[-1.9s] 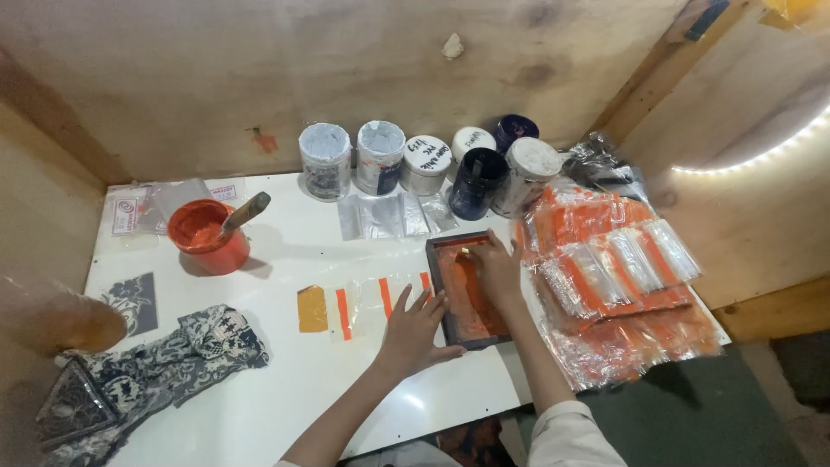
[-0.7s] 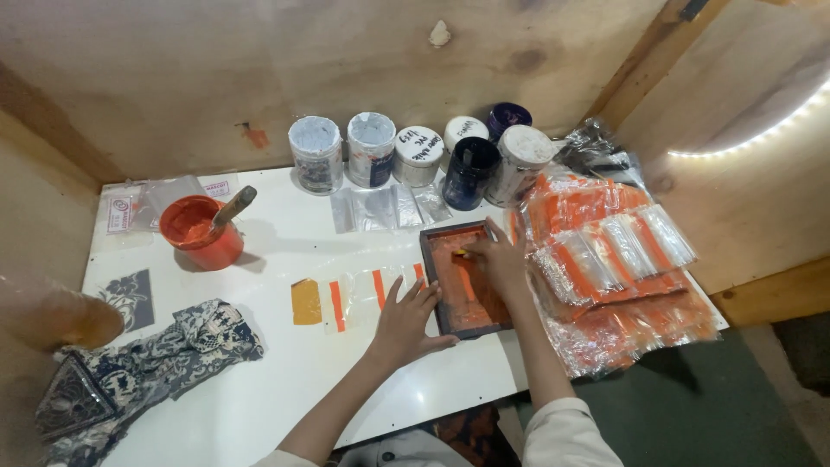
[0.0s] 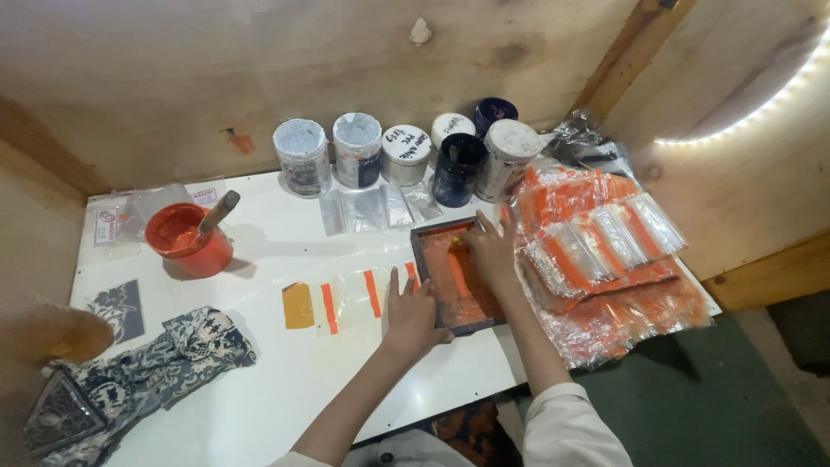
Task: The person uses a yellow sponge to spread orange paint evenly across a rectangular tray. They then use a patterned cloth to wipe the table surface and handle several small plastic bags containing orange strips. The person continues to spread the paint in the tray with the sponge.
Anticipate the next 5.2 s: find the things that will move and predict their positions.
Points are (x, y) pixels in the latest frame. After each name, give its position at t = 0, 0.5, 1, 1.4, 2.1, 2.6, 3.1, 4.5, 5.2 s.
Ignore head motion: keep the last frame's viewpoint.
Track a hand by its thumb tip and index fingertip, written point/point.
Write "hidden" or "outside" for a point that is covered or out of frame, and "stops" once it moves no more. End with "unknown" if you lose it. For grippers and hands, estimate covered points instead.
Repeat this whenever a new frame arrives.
yellow sponge squeegee: (458, 241) (465, 287) (463, 271) (451, 258) (466, 277) (455, 247) (462, 297) (452, 245) (459, 290)
left hand: (452, 340)/(432, 295) (447, 338)/(432, 297) (449, 337)/(432, 295) (449, 338)/(432, 293) (452, 334)/(434, 293) (475, 323)/(433, 286) stops
right hand: (461, 241)/(458, 237) (482, 302)/(469, 285) (470, 277)/(468, 268) (458, 260)/(452, 258) (479, 280)/(476, 275) (463, 250)/(455, 247) (476, 304)/(464, 296) (461, 248)/(452, 244) (474, 295)/(462, 289)

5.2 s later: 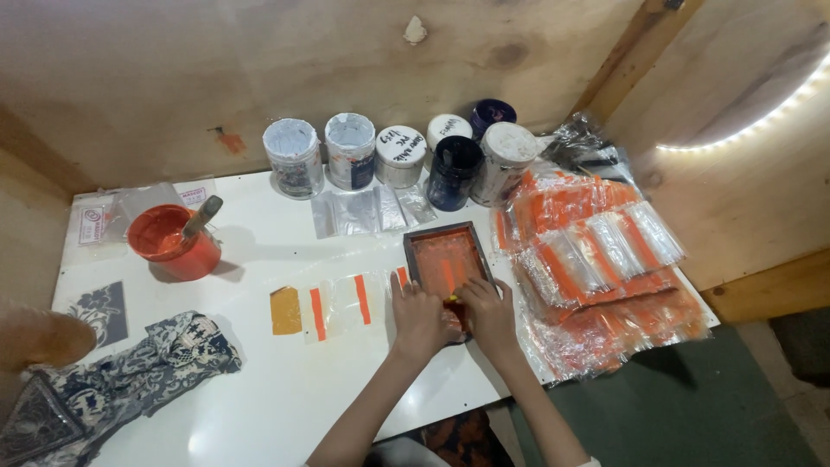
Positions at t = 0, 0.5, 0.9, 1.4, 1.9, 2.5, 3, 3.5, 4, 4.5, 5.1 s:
yellow sponge squeegee: (453, 298) (445, 267) (460, 268) (447, 257) (449, 280) (459, 302) (457, 304) (449, 254) (456, 308) (446, 261) (454, 325)
left hand: (462, 338)/(430, 299) (462, 340)/(430, 303) (465, 342)/(430, 304) (464, 340)/(430, 301) (464, 341)/(434, 301) (461, 341)/(439, 310) (469, 336)/(436, 321) (474, 330)/(432, 304) (431, 331)/(416, 284) (431, 329)/(417, 271) (437, 335)/(417, 271)
right hand: (468, 304)/(455, 297) (452, 272)/(449, 266) (467, 266)/(469, 263) (457, 257)/(447, 251) (465, 280)/(450, 277) (468, 302)/(460, 298) (470, 303)/(460, 303) (456, 258)/(449, 252) (471, 315)/(457, 307) (449, 259)/(448, 255) (475, 330)/(455, 322)

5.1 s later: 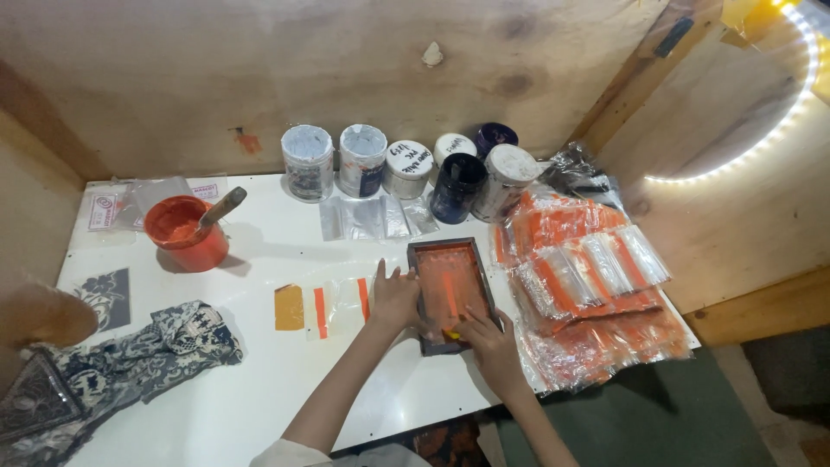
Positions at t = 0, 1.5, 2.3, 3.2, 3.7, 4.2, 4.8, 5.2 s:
dark-framed rectangular screen tray with orange paint: (454, 294) (471, 266) (250, 320) (178, 342) (154, 353) (163, 350) stops
yellow sponge squeegee: (453, 333) (496, 310) (284, 359) (169, 396) (147, 411) (152, 409) (158, 407) (158, 407)
dark and white patterned cloth: (132, 363) (132, 363) (101, 401) outside outside (265, 417) (404, 386) (402, 382)
left hand: (435, 342)/(418, 279) (414, 348)/(388, 307) (166, 396)/(154, 395) outside unknown
right hand: (472, 339)/(454, 330) (478, 329)/(483, 318) (256, 396)/(246, 385) (137, 423)/(138, 422) outside/(99, 409) (430, 393)/(417, 384) (498, 342)/(499, 339) (418, 419)/(414, 374)

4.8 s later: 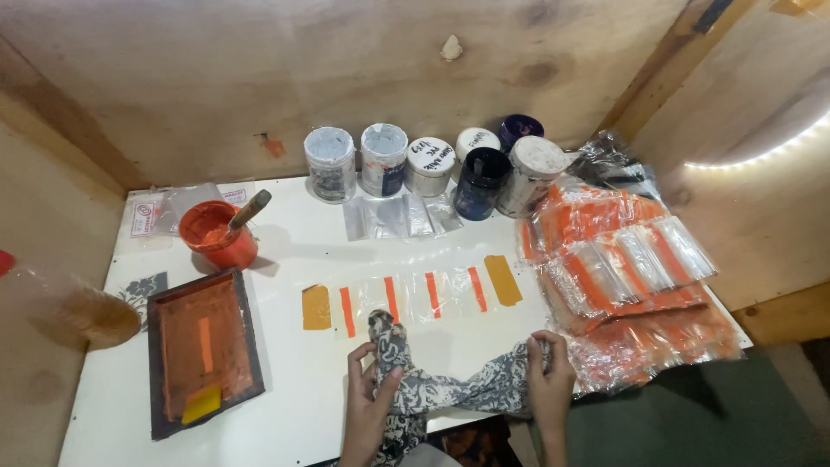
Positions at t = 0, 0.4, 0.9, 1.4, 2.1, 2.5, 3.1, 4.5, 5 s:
dark and white patterned cloth: (434, 387) (432, 383) (448, 409) (439, 403) (416, 401) (421, 404) (421, 393) (444, 370) (444, 374)
left hand: (398, 368)/(379, 347) (425, 382)/(411, 356) (432, 403)/(427, 396) (439, 397)/(418, 377) (425, 396)/(431, 385) (418, 385)/(420, 376) (416, 376)/(417, 393) (441, 274)/(434, 254) (441, 273)/(433, 257)
right hand: (531, 341)/(531, 339) (449, 420)/(444, 374) (510, 382)/(498, 396) (489, 389)/(470, 387) (420, 417)/(434, 377) (445, 382)/(445, 372) (442, 386)/(432, 355) (453, 301)/(436, 293) (463, 322)/(439, 306)

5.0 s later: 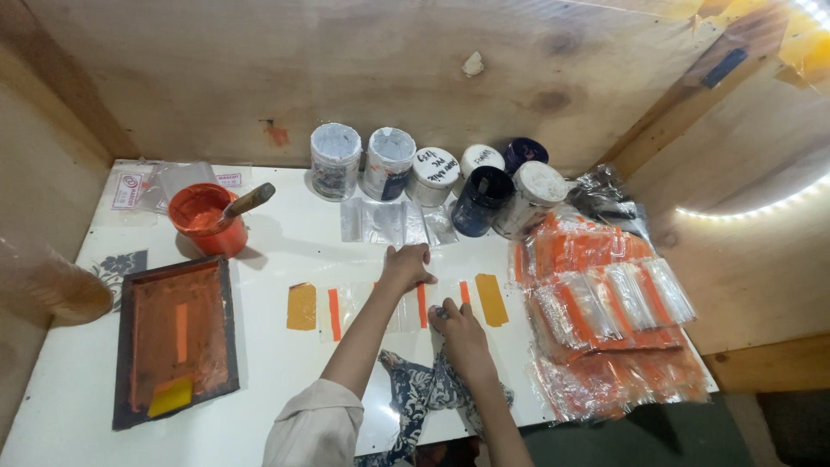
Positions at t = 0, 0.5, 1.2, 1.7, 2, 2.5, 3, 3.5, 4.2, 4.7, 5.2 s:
dark and white patterned cloth: (428, 387) (436, 399) (442, 404) (456, 394) (458, 387) (464, 375) (470, 369) (462, 371) (457, 365) (455, 357) (454, 372)
left hand: (434, 284)/(428, 266) (438, 280)/(424, 265) (444, 263)/(425, 255) (446, 362)/(452, 325) (445, 372)/(440, 352) (454, 365)/(452, 345) (454, 365)/(450, 354) (435, 371)/(441, 335) (432, 366)/(422, 326) (430, 365)/(416, 332) (428, 367)/(412, 331)
right hand: (451, 336)/(429, 316) (466, 354)/(435, 328) (467, 358)/(458, 325) (463, 334)/(451, 309) (447, 321)/(436, 318) (450, 309)/(433, 304) (445, 293)/(434, 289) (453, 293)/(445, 268) (407, 318)/(395, 316) (416, 289)/(395, 280) (410, 322)/(400, 323)

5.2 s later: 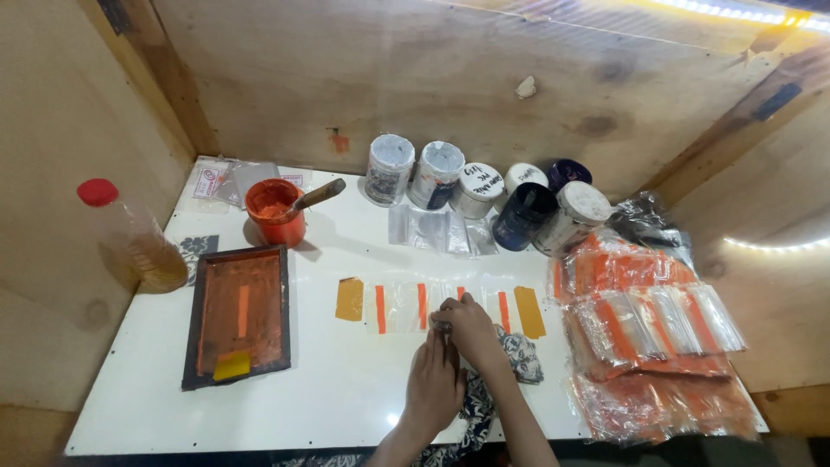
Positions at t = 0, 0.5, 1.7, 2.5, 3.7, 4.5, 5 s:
dark and white patterned cloth: (489, 376) (488, 368) (488, 362) (490, 374) (498, 392) (456, 374) (462, 379)
left hand: (463, 369)/(450, 333) (465, 371)/(450, 335) (422, 292)/(431, 293) (423, 290)/(426, 288) (366, 307)/(391, 285) (398, 287)/(393, 268) (399, 286)/(390, 268)
right hand: (449, 323)/(438, 324) (450, 312)/(433, 311) (443, 312)/(432, 307) (444, 337)/(430, 326) (434, 369)/(418, 346) (403, 325)/(393, 314) (411, 354)/(388, 337)

